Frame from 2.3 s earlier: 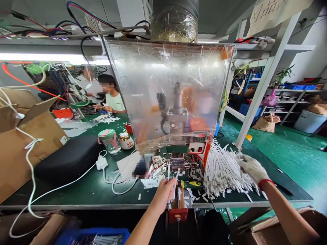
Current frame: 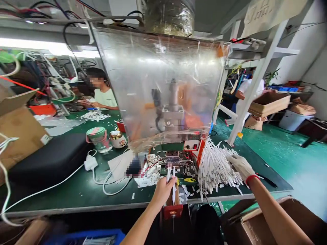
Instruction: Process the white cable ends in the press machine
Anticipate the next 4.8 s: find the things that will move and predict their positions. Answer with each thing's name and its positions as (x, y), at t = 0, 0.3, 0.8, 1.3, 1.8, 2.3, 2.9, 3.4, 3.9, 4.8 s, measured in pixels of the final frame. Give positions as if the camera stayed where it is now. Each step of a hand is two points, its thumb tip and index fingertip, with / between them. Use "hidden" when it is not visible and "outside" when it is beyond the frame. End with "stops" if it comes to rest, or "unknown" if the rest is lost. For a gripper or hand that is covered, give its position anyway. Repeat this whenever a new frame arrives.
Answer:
bunch of white cables: hidden (157, 195) (132, 215) (143, 205) (144, 192) (168, 182) (136, 203) (136, 207) (151, 198) (151, 195)
short white cable: hidden (162, 182) (139, 208) (157, 196) hidden hidden hidden hidden hidden hidden
short white cable: hidden (202, 190) (175, 183) (174, 184) (174, 184) (175, 186) hidden hidden hidden hidden
short white cable: hidden hidden hidden hidden hidden hidden (175, 184) (174, 184) (172, 185) (164, 184)
right hand: (225, 156)/(229, 162) (199, 175)/(200, 182) (172, 172)/(177, 177) (173, 174)/(177, 178) (207, 184)/(207, 191) (226, 161)/(228, 164) (174, 183)/(177, 190) (174, 180)/(176, 187) (178, 187)/(180, 189) unknown

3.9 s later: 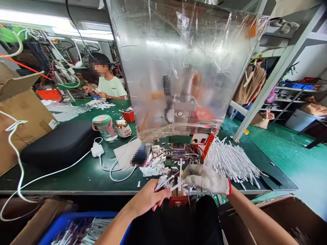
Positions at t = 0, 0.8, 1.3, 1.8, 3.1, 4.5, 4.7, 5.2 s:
bunch of white cables: (159, 188) (159, 185) (159, 183) (142, 191) (175, 173) (154, 188) (165, 188) (155, 180)
short white cable: (180, 177) (171, 176) (166, 175) (149, 191) hidden hidden hidden hidden
short white cable: hidden hidden (194, 182) (181, 173) (181, 177) (169, 189) (178, 195) hidden

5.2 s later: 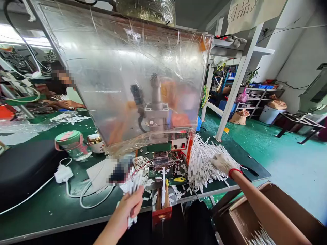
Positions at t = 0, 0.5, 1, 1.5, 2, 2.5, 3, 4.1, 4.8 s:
bunch of white cables: (133, 197) (147, 188) (116, 214) (120, 214) (138, 212) (154, 186) (133, 197) (133, 207) (126, 200)
short white cable: (163, 188) (155, 187) (124, 217) (136, 202) hidden hidden hidden hidden hidden
short white cable: hidden (216, 153) (165, 186) (164, 186) (161, 187) (163, 189) (142, 184) hidden hidden
short white cable: hidden hidden hidden hidden hidden hidden (188, 186) (162, 187) (162, 187)
left hand: (146, 187)/(142, 197) (159, 181)/(155, 192) (132, 199)/(126, 215) (136, 202)/(130, 220) (146, 214)/(141, 219) (165, 183)/(163, 186) (145, 187)/(140, 198) (149, 206)/(143, 216) (141, 190)/(139, 197)
right hand: (213, 159)/(215, 162) (214, 153)/(215, 154) (161, 175)/(167, 183) (161, 172)/(166, 179) (182, 179)/(187, 187) (210, 155)/(212, 158) (184, 171)/(187, 179) (160, 183)/(164, 187) (208, 159)/(211, 161)

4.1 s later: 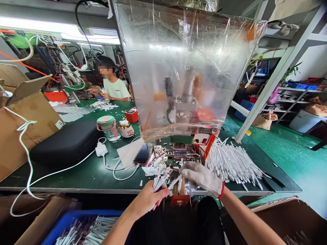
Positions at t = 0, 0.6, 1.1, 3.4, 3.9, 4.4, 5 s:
bunch of white cables: (158, 186) (152, 179) (172, 170) (173, 173) (155, 182) (150, 185) (144, 191)
left hand: (172, 189)/(165, 195) (165, 173)/(162, 180) (183, 168)/(179, 175) (183, 174)/(180, 179) (166, 175)/(162, 187) (161, 177)/(156, 189) (155, 179)/(151, 192)
right hand: (182, 171)/(184, 176) (228, 158)/(231, 161) unknown

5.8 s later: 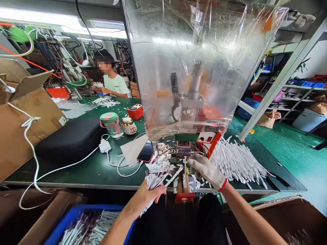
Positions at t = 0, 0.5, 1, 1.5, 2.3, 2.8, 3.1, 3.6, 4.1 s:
bunch of white cables: (151, 187) (174, 191) (177, 172) (168, 171) (145, 187) (147, 187) (154, 186) (167, 192) (176, 172)
short white cable: (185, 175) (185, 175) (185, 175) (179, 166) hidden hidden hidden hidden hidden
left hand: (166, 185)/(163, 194) (182, 202)/(174, 213) (188, 171)/(186, 172) (179, 166)/(174, 173) (158, 177)/(155, 187) (160, 178)/(156, 188) (168, 180)/(162, 190) (176, 194)/(165, 201) (186, 171)/(182, 176)
right hand: (187, 161)/(189, 165) (201, 192)/(200, 196) (227, 150)/(229, 153) (228, 147)/(229, 150) (184, 163)/(188, 168) (183, 162)/(187, 167) (186, 163)/(188, 168) (210, 181)/(211, 188) (227, 154)/(232, 158)

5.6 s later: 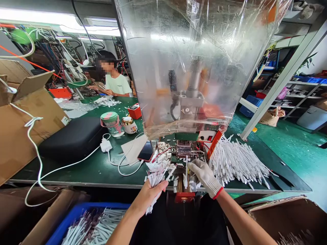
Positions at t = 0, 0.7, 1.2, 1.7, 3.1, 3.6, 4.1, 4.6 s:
bunch of white cables: (154, 185) (167, 176) (177, 170) (155, 179) (165, 182) (182, 170) (161, 179) (155, 188)
left hand: (168, 180)/(162, 190) (181, 171)/(177, 177) (188, 167)/(183, 174) (166, 172)/(164, 181) (180, 176)/(175, 183) (192, 167)/(187, 173) (172, 171)/(168, 182) (167, 176)/(164, 187)
right hand: (188, 164)/(191, 170) (229, 155)/(232, 161) (238, 150)/(240, 155) (190, 170)/(195, 177) (232, 152)/(230, 154) (236, 149)/(236, 151) (190, 165)/(194, 173) (187, 161)/(190, 168)

